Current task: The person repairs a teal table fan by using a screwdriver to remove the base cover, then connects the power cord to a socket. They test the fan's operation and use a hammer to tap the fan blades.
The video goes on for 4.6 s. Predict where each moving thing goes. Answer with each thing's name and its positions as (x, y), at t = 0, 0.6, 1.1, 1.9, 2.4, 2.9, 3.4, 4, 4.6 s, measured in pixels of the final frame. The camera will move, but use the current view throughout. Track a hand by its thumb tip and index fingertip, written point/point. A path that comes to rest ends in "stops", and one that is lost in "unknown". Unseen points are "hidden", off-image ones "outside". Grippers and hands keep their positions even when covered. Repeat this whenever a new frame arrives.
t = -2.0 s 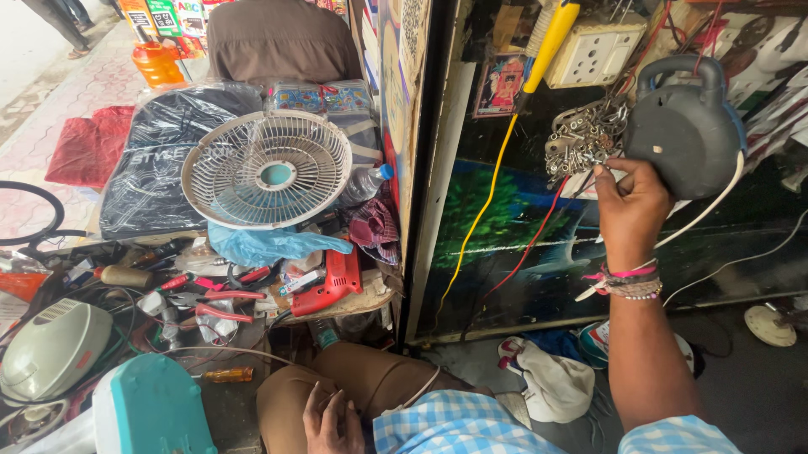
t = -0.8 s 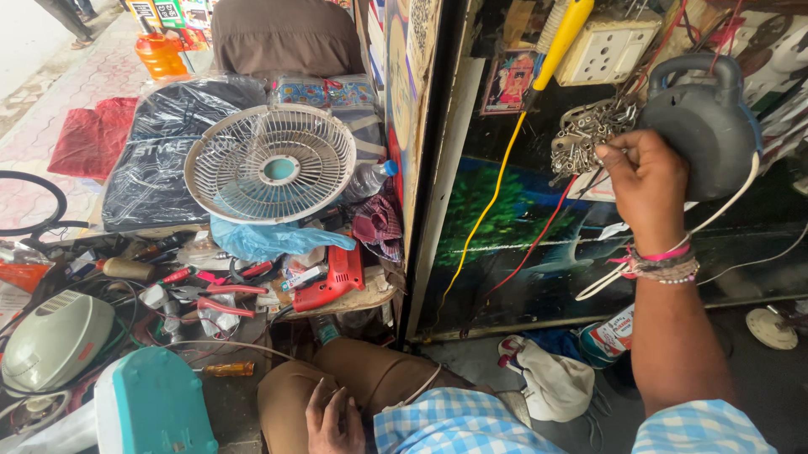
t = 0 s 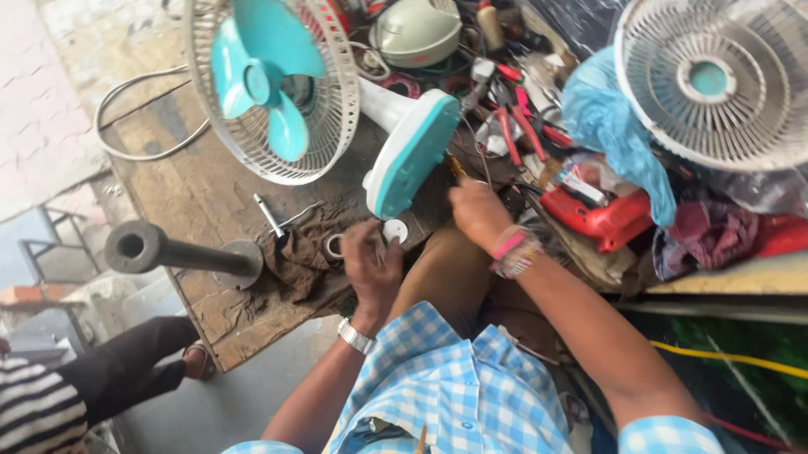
teal and white table fan: (335, 101) (274, 127) stops
screwdriver with amber handle: (454, 164) (454, 164) (454, 164) (446, 216) (408, 236) (384, 234) (436, 276) (426, 286) (425, 287)
left hand: (397, 239)/(375, 221) (340, 228)/(312, 213) (361, 260)/(382, 259) (344, 235)/(359, 233) (386, 233)/(402, 229) (384, 257)/(392, 265) (355, 237)/(362, 240) (355, 229)/(366, 228) (358, 232)/(369, 231)
right hand: (460, 202)/(459, 204) (408, 197)/(406, 193) (385, 259)/(387, 250) (468, 227)/(460, 218) (411, 260)/(416, 247) (392, 262)/(400, 252) (448, 300)/(449, 274) (446, 310)/(446, 294) (448, 310)/(442, 301)

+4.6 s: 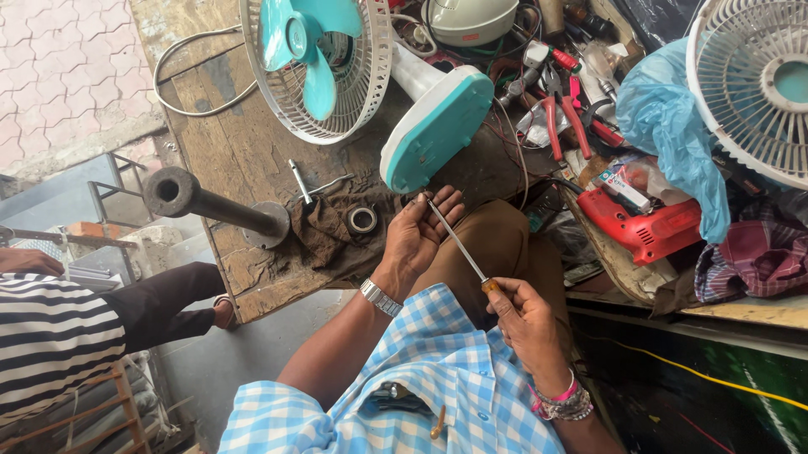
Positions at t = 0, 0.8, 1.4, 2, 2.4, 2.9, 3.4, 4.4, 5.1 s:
screwdriver with amber handle: (475, 266) (458, 254) (453, 247) (451, 243) (451, 242) (456, 239) (459, 222) (452, 227) (449, 226)
left hand: (419, 194)/(430, 196) (405, 195)/(418, 191) (402, 193)/(412, 191) (415, 195)/(419, 198) (421, 200)/(424, 202) (414, 189)/(384, 159) (401, 173)/(369, 126) (403, 175)/(372, 131) (403, 178)/(371, 137)
right hand: (494, 295)/(489, 285) (469, 282)/(474, 271) (466, 274)/(470, 265) (468, 268)/(479, 255) (466, 269)/(479, 259) (464, 264)/(483, 251) (471, 251)/(487, 234) (478, 236)/(461, 246) (465, 259)/(476, 239)

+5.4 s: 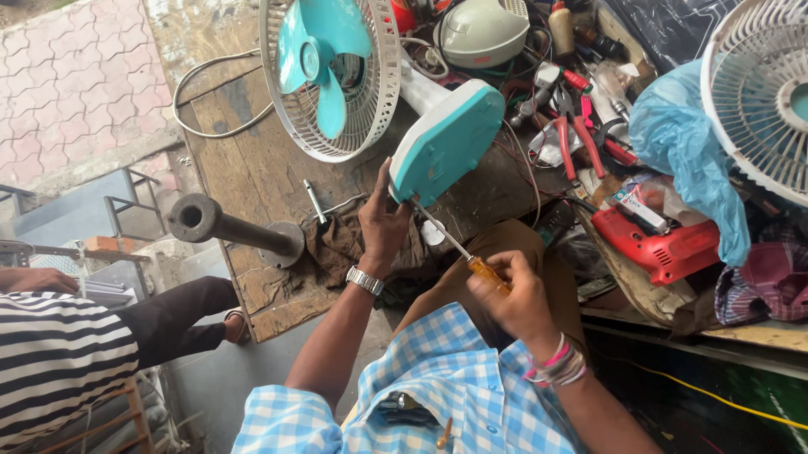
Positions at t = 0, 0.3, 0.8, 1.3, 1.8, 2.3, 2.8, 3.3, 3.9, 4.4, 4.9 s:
screwdriver with amber handle: (463, 251) (461, 257) (460, 255) (460, 254) (461, 252) (457, 251) (521, 272) (547, 284) (507, 271) (507, 263) (500, 263)
left hand: (416, 197)/(385, 158) (414, 201)/(387, 160) (415, 200)/(384, 161) (414, 200)/(386, 161) (413, 201)/(385, 162) (411, 200)/(381, 163) (459, 233)/(451, 229) (473, 209)/(471, 206) (457, 194)/(463, 195) (457, 192)/(467, 190) (454, 198)/(466, 196)
right hand: (484, 277)/(486, 268) (484, 267)/(469, 275) (479, 270)/(469, 267) (479, 266)/(471, 262) (481, 266)/(471, 266) (479, 264)/(472, 272) (542, 304)/(535, 296) (563, 320)/(557, 311) (518, 309)/(529, 292) (519, 299)/(530, 282) (519, 291)/(509, 285)

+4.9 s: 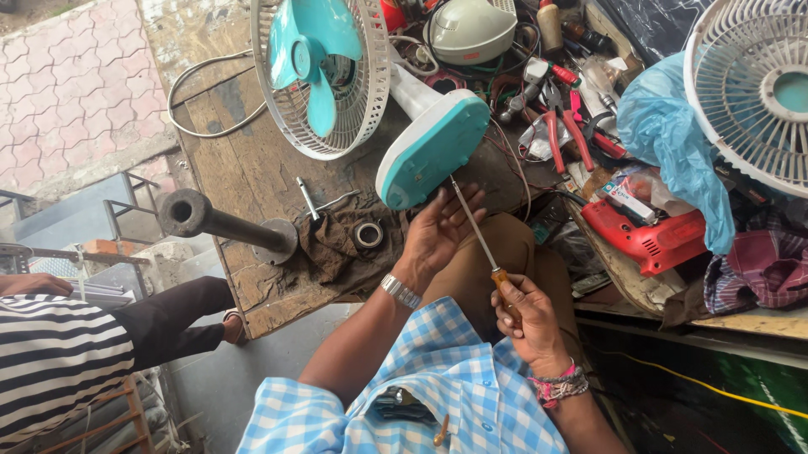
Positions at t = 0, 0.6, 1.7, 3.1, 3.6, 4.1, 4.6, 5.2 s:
teal and white table fan: (371, 86) (365, 84) (353, 66) (352, 68) (352, 69) (350, 72) (352, 75) (356, 78)
screwdriver with amber handle: (490, 257) (504, 259) (458, 207) (466, 215) (459, 224) stops
left hand: (441, 195)/(454, 192) (415, 187)/(392, 177) (376, 141)/(365, 132) (399, 164)/(385, 154) (397, 166)/(386, 156) (396, 166)/(384, 157) (400, 173)/(385, 161) (398, 173)/(383, 160)
right hand: (509, 285)/(499, 279) (519, 288)/(515, 275) (478, 237)/(485, 213) (484, 243)/(500, 234) (484, 235)/(488, 240) (482, 235)/(475, 247) (478, 250)/(485, 243) (474, 252)/(490, 230)

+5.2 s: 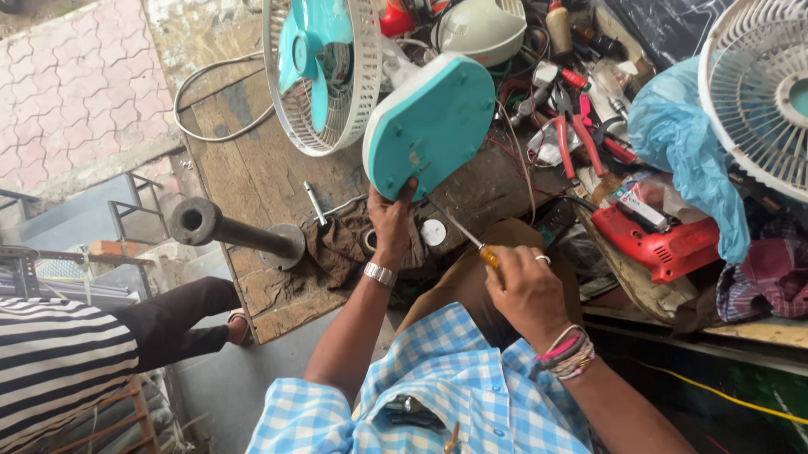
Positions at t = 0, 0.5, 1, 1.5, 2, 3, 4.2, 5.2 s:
screwdriver with amber handle: (473, 240) (468, 239) (469, 238) (472, 240) (471, 245) (577, 205) (577, 79) (577, 79)
left hand: (411, 181)/(395, 167) (410, 182)/(395, 169) (409, 184)/(395, 169) (409, 186)/(396, 172) (407, 188)/(393, 174) (407, 197)/(394, 185) (419, 181)/(357, 140) (436, 168)/(431, 119)
right hand: (487, 263)/(503, 241) (482, 268)/(496, 249) (482, 269)/(497, 248) (483, 269)/(498, 245) (482, 270)/(491, 251) (582, 227)/(595, 216) (533, 129)/(537, 118) (498, 149)/(500, 140)

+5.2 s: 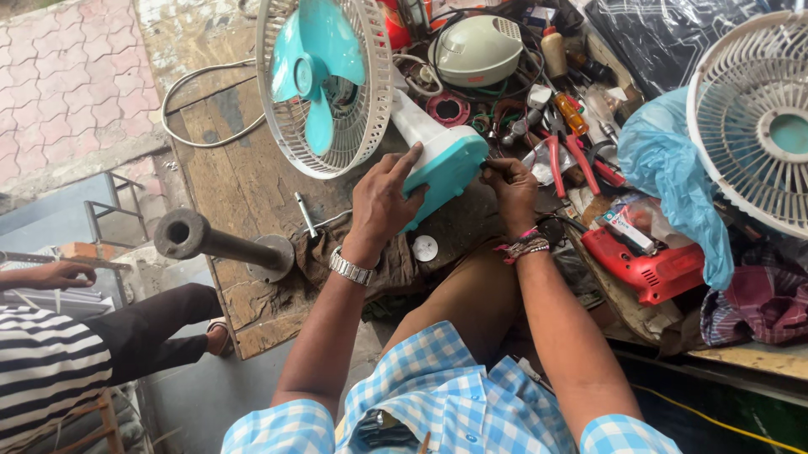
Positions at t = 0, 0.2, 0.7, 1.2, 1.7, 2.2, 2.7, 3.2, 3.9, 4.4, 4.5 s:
teal and white table fan: (371, 107) (372, 109) (372, 111) (373, 106) (360, 106) (368, 108) (375, 101) (381, 64) (422, 143) stops
left hand: (424, 192)/(420, 145) (424, 191)/(420, 144) (424, 196)/(420, 148) (423, 196)/(420, 150) (334, 179)/(334, 175) (298, 157)/(320, 136) (317, 153)/(322, 141) (301, 129)/(321, 106) (336, 169)/(335, 149) (450, 284)/(451, 281) (500, 346)/(504, 337)
right hand: (486, 172)/(489, 163) (484, 169)/(488, 164) (481, 169)/(483, 134) (474, 174)/(472, 139) (493, 181)/(505, 162) (421, 139)/(493, 140) (429, 165)/(482, 147) (463, 185)/(485, 144) (484, 228)/(486, 206) (530, 269)/(545, 248) (518, 267)/(535, 243)

